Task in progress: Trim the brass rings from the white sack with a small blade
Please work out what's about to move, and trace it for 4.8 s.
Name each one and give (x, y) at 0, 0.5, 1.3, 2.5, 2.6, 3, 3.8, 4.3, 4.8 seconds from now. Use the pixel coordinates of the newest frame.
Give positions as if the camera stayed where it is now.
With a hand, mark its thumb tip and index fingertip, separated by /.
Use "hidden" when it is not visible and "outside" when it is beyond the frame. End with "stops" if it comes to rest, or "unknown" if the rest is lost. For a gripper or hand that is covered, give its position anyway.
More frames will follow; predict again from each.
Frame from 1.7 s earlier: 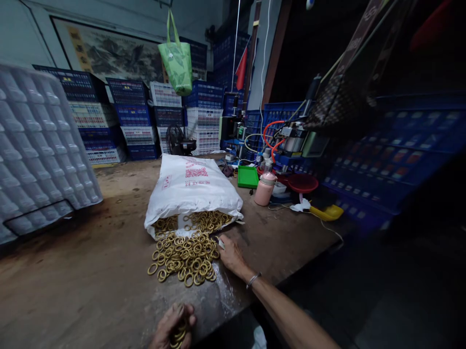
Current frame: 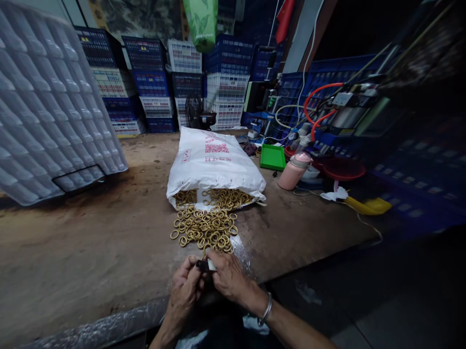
small blade with white handle: (208, 265) (213, 252) (234, 212) (213, 258) (213, 258) (216, 255) (202, 271) (214, 256) (239, 243)
bunch of brass rings: (197, 285) (198, 291) (197, 289) (196, 293) (196, 293) (192, 295) (189, 298) (188, 310) (188, 308)
brass ring: hidden hidden hidden (201, 268) (201, 268) (200, 266) (189, 273) (204, 288) hidden
left hand: (203, 262)/(201, 267) (205, 267)/(204, 274) (202, 268)/(204, 271) (202, 269)/(202, 277) (201, 270)/(201, 277) (198, 269)/(198, 276) (193, 272)/(194, 278) (200, 288)/(200, 297) (193, 283)/(198, 279)
right hand: (219, 272)/(208, 267) (226, 257)/(217, 253) (237, 218)/(236, 213) (203, 262)/(205, 268) (204, 261)/(205, 269) (207, 258)/(204, 266) (216, 281)/(204, 272) (228, 266)/(218, 260) (241, 247)/(236, 240)

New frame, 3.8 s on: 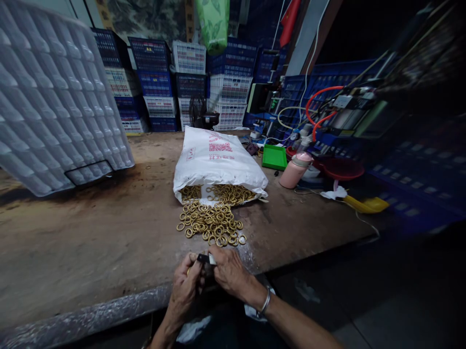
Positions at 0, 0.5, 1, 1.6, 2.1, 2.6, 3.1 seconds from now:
small blade with white handle: (208, 259) (219, 247) (242, 236) (228, 256) (221, 257) (220, 256) (212, 267)
bunch of brass rings: (197, 281) (196, 290) (196, 290) (208, 287) (207, 285) (202, 287) (200, 287)
brass ring: (197, 260) (211, 272) hidden hidden hidden hidden hidden
brass ring: hidden hidden hidden (216, 262) (210, 263) (208, 265) (204, 265)
left hand: (201, 258)/(201, 265) (208, 271)/(207, 280) (200, 267)/(205, 265) (212, 264)/(213, 263) (211, 263)/(211, 272) (205, 264)/(206, 271) (202, 262)/(202, 269)
right hand: (221, 268)/(209, 260) (232, 256)/(222, 250) (244, 239)/(239, 233) (222, 257)/(222, 259) (213, 258)/(218, 266) (213, 256)/(214, 264) (222, 277)/(208, 269)

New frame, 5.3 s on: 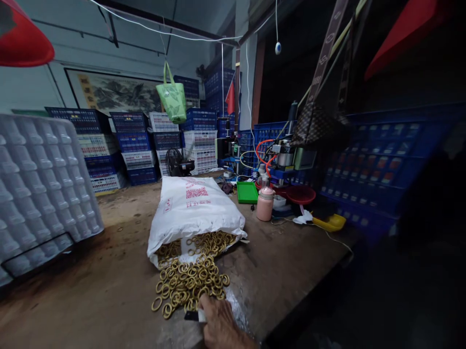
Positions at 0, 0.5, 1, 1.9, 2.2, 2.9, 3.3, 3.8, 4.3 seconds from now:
small blade with white handle: (197, 315) (214, 318) (213, 323) (208, 332) (207, 334) outside (200, 348) (199, 299) (203, 297)
brass ring: hidden (203, 333) (200, 347) outside outside outside outside outside outside
right hand: (213, 333)/(201, 314) (202, 326)/(208, 332) (201, 341)/(206, 346) (196, 339)/outside (195, 343)/outside outside outside (209, 304)/(202, 294) (205, 305)/(199, 304)

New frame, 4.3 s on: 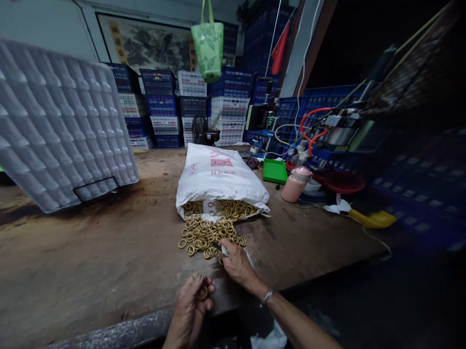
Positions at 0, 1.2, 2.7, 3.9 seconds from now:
small blade with white handle: (222, 248) (218, 263) (206, 280) (209, 251)
brass ring: (221, 260) (205, 274) (197, 280) hidden
left hand: (203, 275)/(204, 278) (205, 276)/(206, 283) (201, 278)/(202, 287) (193, 276)/(193, 277)
right hand: (223, 254)/(218, 252) (210, 266)/(209, 273) (217, 287)/(207, 281) (210, 258)/(207, 256)

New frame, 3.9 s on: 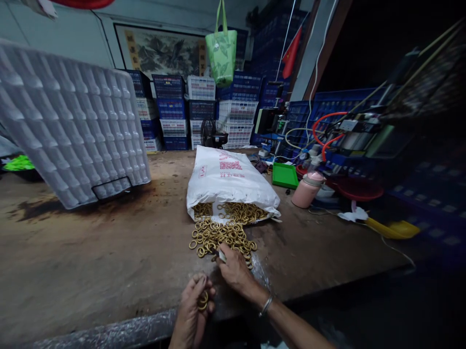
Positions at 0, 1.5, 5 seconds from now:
small blade with white handle: (220, 253) (218, 262) hidden
brass ring: (216, 259) (208, 268) hidden
left hand: (206, 277)/(205, 278) (206, 271)/(207, 280) (214, 289)/(213, 300)
right hand: (221, 260)/(218, 259) (217, 266)/(215, 273) unknown

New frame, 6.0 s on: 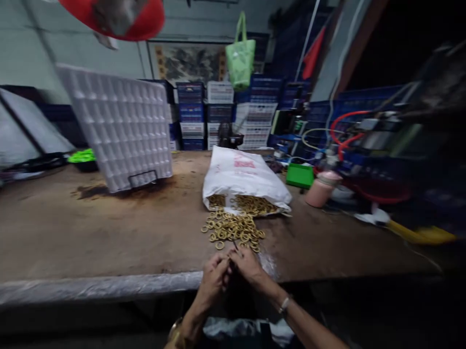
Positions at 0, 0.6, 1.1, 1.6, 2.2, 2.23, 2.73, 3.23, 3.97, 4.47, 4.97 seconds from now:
small blade with white handle: (236, 247) (244, 261) (241, 257) (262, 234) (261, 237) (261, 237) (262, 244) (250, 252) (247, 258) (239, 272) (238, 272)
small bunch of brass rings: (223, 276) (238, 271) (238, 269) (243, 276) (246, 260) (246, 261) (243, 266) (234, 271) (233, 279) (232, 283) (230, 286)
brass ring: hidden hidden hidden hidden hidden hidden (252, 251) (239, 256) (236, 263) (234, 264) (232, 266)
left hand: (231, 257)/(229, 266) (244, 253)/(238, 258) (243, 255)/(240, 265) (244, 258)/(247, 273) (248, 244)/(248, 253) (247, 244)/(249, 254) (250, 250)/(244, 249) (242, 257)/(240, 261) (237, 262)/(236, 270) (239, 263)/(234, 271) (235, 267)/(232, 274)
right hand: (230, 252)/(228, 259) (250, 270)/(240, 263) (254, 265)/(244, 257) (264, 237)/(262, 233) (267, 240)/(263, 237) (267, 240)/(262, 237) (254, 247)/(251, 248) (241, 249)/(241, 257) (239, 256)/(237, 263) (249, 283)/(239, 274) (251, 282)/(241, 273)

